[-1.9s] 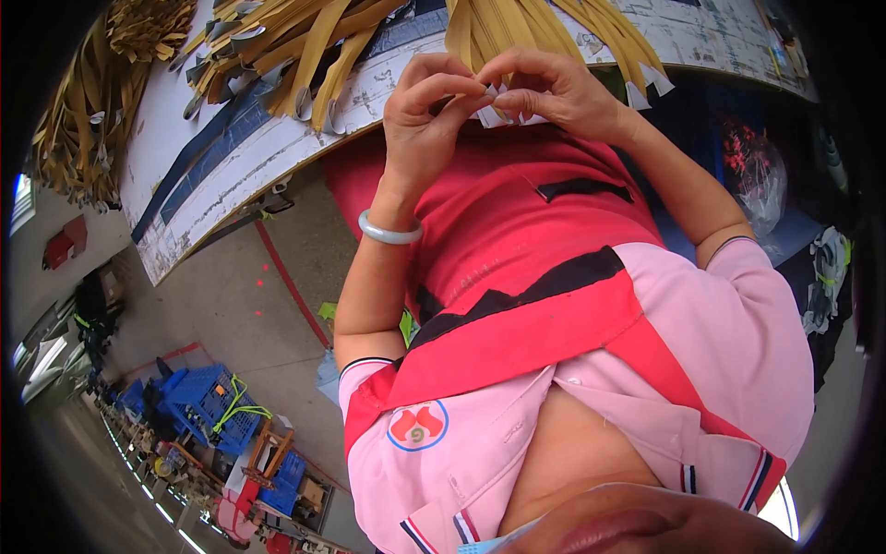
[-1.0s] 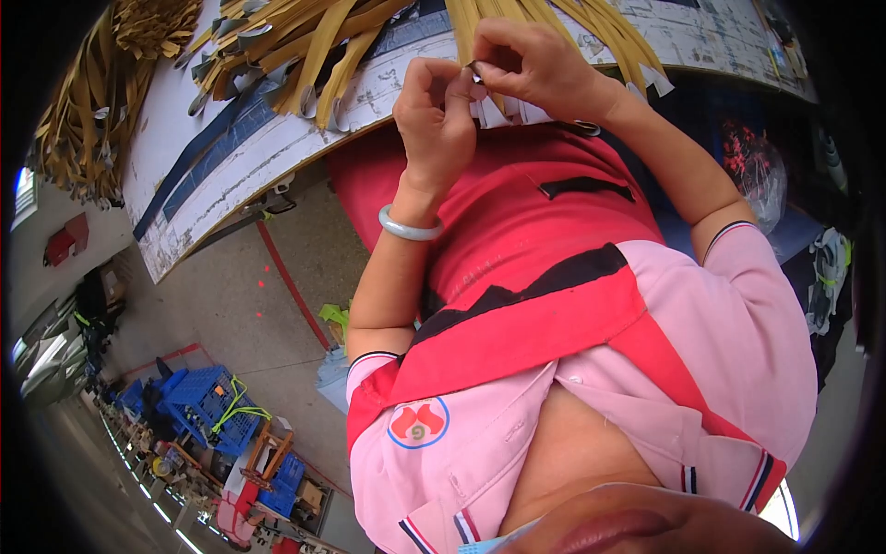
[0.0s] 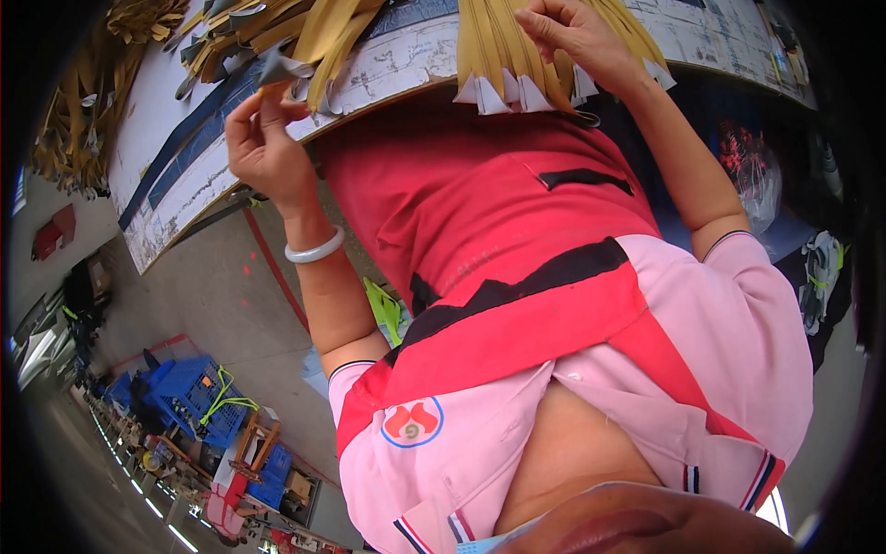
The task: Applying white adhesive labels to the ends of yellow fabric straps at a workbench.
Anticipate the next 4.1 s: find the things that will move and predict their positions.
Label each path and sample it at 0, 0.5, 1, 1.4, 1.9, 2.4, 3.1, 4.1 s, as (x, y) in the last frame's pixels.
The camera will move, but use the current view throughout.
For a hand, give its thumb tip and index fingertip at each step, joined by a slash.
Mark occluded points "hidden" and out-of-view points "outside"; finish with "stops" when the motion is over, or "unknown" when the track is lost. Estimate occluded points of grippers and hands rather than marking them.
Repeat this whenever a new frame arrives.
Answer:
yellow fabric strap with white end tab: hidden hidden (516, 22) (484, 14) (467, 4) (477, 1) (391, 24) (342, 47)
left hand: (278, 95)/(275, 93) (448, 98)/(454, 89) (529, 97)/(536, 83) (488, 87)/(482, 79) (476, 82)/(477, 69) (459, 42)/(447, 14) (336, 78)/(334, 76) (501, 133)/(505, 107)
right hand: (525, 21)/(534, 36) (546, 106)/(556, 100) (550, 98)/(553, 91) (517, 76)/(495, 62) (496, 78)/(492, 74) (493, 16)/(488, 15) (503, 23)/(513, 34) (514, 106)/(520, 116)

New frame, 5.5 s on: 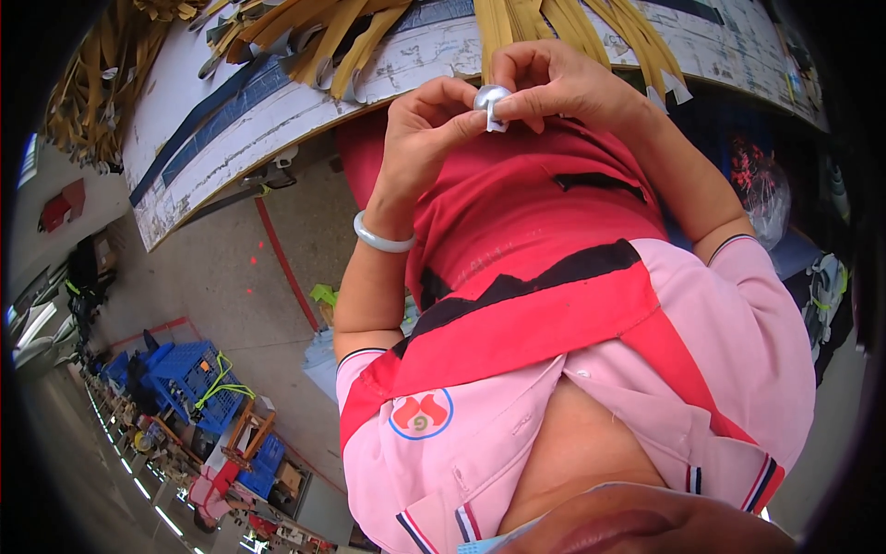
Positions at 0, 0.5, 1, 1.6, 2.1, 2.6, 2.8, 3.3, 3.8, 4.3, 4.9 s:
yellow fabric strap with white end tab: (494, 30) (492, 31) (342, 26) (298, 26) hidden hidden hidden hidden hidden hidden hidden
yellow fabric strap with white end tab: hidden hidden (464, 33) (456, 38) (459, 19) outside outside outside (436, 25) (327, 44) (327, 44)
yellow fabric strap with white end tab: hidden hidden hidden hidden hidden hidden hidden hidden hidden (501, 20) (481, 6)
left hand: (484, 115)/(484, 104) (464, 92)/(464, 81) (316, 104)/(312, 102) (457, 106)/(446, 93) (458, 107)/(446, 84) (449, 81)/(448, 69) (438, 72)/(437, 66) (435, 60)/(421, 39) (444, 63)/(427, 64) (423, 105)/(425, 93) (473, 67)/(470, 58)
right hand: (501, 114)/(507, 109) (496, 74)/(489, 72) (547, 66)/(552, 80) (468, 98)/(458, 88) (459, 94)/(460, 88) (460, 78)/(467, 75) (447, 73)/(467, 68) (443, 42)/(444, 38) (456, 29)/(470, 41) (495, 92)/(492, 82) (492, 69)/(482, 63)

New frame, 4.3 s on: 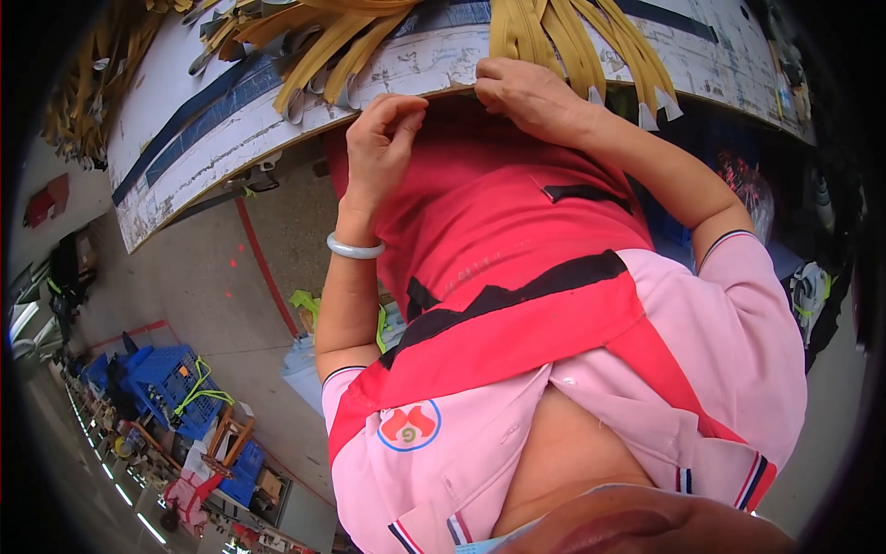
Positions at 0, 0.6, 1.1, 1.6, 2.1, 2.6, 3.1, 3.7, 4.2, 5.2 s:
yellow fabric strap with white end tab: (501, 30) (486, 17) (499, 8) (485, 30) (336, 40) (334, 39) (334, 39) (334, 39) (334, 39) hidden
yellow fabric strap with white end tab: hidden hidden hidden hidden hidden (520, 36) (516, 27) (500, 14) (500, 29) (369, 12)
left hand: (417, 113)/(419, 101) (472, 78)/(469, 69) (473, 64)/(467, 61) (473, 74)/(464, 71) (321, 90)/(321, 84) (522, 105)/(531, 89) (509, 103)/(509, 88) (491, 72)/(490, 62) (477, 69)/(470, 51) (404, 110)/(404, 102)
right hand: (489, 103)/(486, 92) (491, 81)/(481, 74) (480, 45)/(489, 44) (488, 50)/(493, 64) (539, 101)/(549, 97) (544, 106)/(549, 99) (533, 79)/(523, 79) (505, 80)/(505, 71) (503, 38)/(505, 39) (569, 111)/(578, 108)

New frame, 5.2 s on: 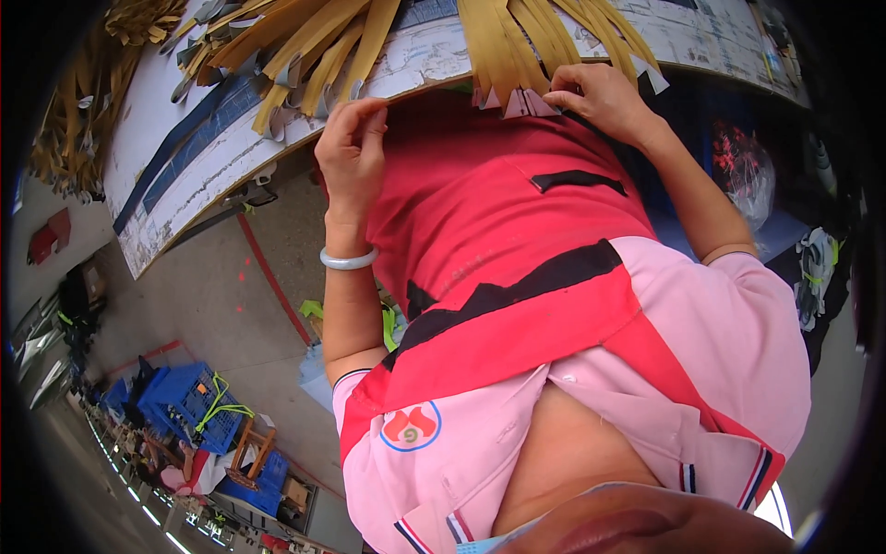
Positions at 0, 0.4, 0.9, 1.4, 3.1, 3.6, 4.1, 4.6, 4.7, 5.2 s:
yellow fabric strap with white end tab: hidden hidden (503, 45) (475, 31) (448, 12) (449, 21) (271, 45) hidden hidden hidden
yellow fabric strap with white end tab: hidden hidden hidden hidden hidden hidden (457, 42) (454, 20) (448, 19) (449, 8)
left hand: (381, 114)/(379, 106) (487, 135)/(490, 130) (479, 135)/(483, 128) (477, 133)/(474, 111) (434, 75)/(434, 63) (439, 74)/(433, 72) (238, 117)/(233, 109) (443, 102)/(443, 82) (448, 93)/(446, 76) (436, 73)/(430, 65)
right hand: (550, 94)/(560, 90) (542, 105)/(549, 96) (511, 119)/(502, 112) (499, 110)/(498, 107) (448, 66)/(458, 58) (455, 47)/(462, 60) (477, 94)/(482, 86) (455, 87)/(459, 85) (457, 79)/(456, 77) (452, 81)/(456, 73)

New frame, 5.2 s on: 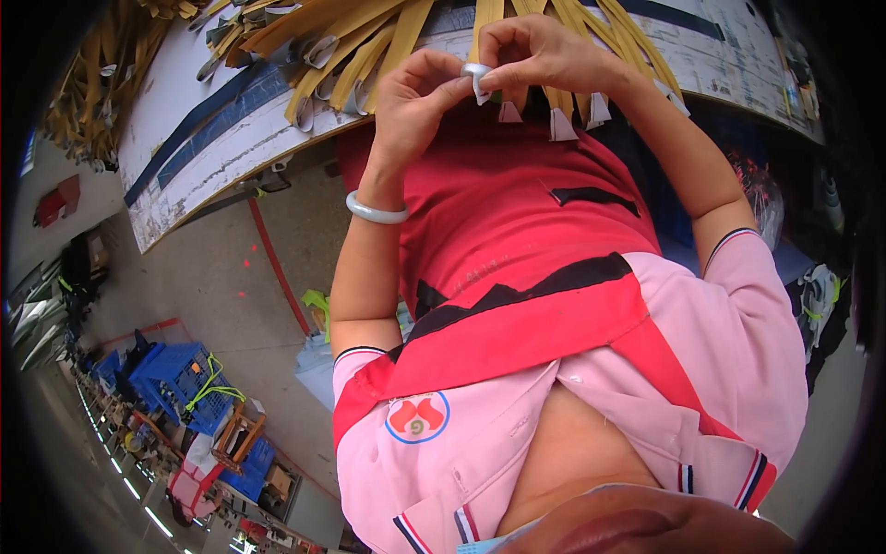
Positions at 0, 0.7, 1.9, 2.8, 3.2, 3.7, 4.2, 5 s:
yellow fabric strap with white end tab: (487, 17) (475, 26) (333, 55) (333, 55) hidden hidden hidden hidden
yellow fabric strap with white end tab: hidden hidden (501, 43) (494, 52) (481, 31) outside outside (297, 34)
left hand: (470, 80)/(465, 72) (463, 81)/(459, 77) (516, 123)/(526, 110) (487, 128)/(498, 119) (491, 126)/(489, 117) (467, 96)/(462, 83) (458, 65)/(449, 50) (254, 96)/(244, 87)
right hand: (485, 90)/(489, 83) (480, 57)/(482, 65) (544, 123)/(549, 118) (518, 148)/(519, 142) (516, 109)/(503, 106) (488, 101)/(481, 93) (477, 47)/(481, 42) (509, 92)/(521, 92)

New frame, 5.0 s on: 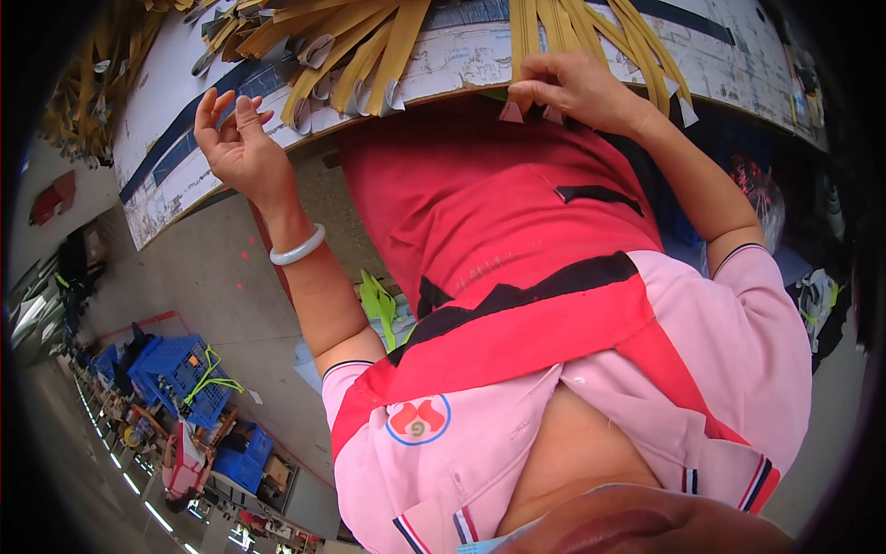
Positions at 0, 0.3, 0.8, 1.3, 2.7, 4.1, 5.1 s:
yellow fabric strap with white end tab: (523, 30) (523, 30) (534, 64) (508, 58) (468, 41) hidden hidden
left hand: (253, 92)/(242, 83) (471, 128)/(476, 118) (514, 139)/(533, 119) (493, 115)/(499, 105) (469, 80)/(451, 89) (511, 111)/(518, 108) (502, 124)/(513, 115)
right hand: (518, 92)/(529, 91) (520, 123)/(529, 118) (533, 140)/(533, 116) (527, 127)/(512, 96) (503, 36)/(517, 56) (538, 140)/(536, 126) (529, 116)/(526, 115)

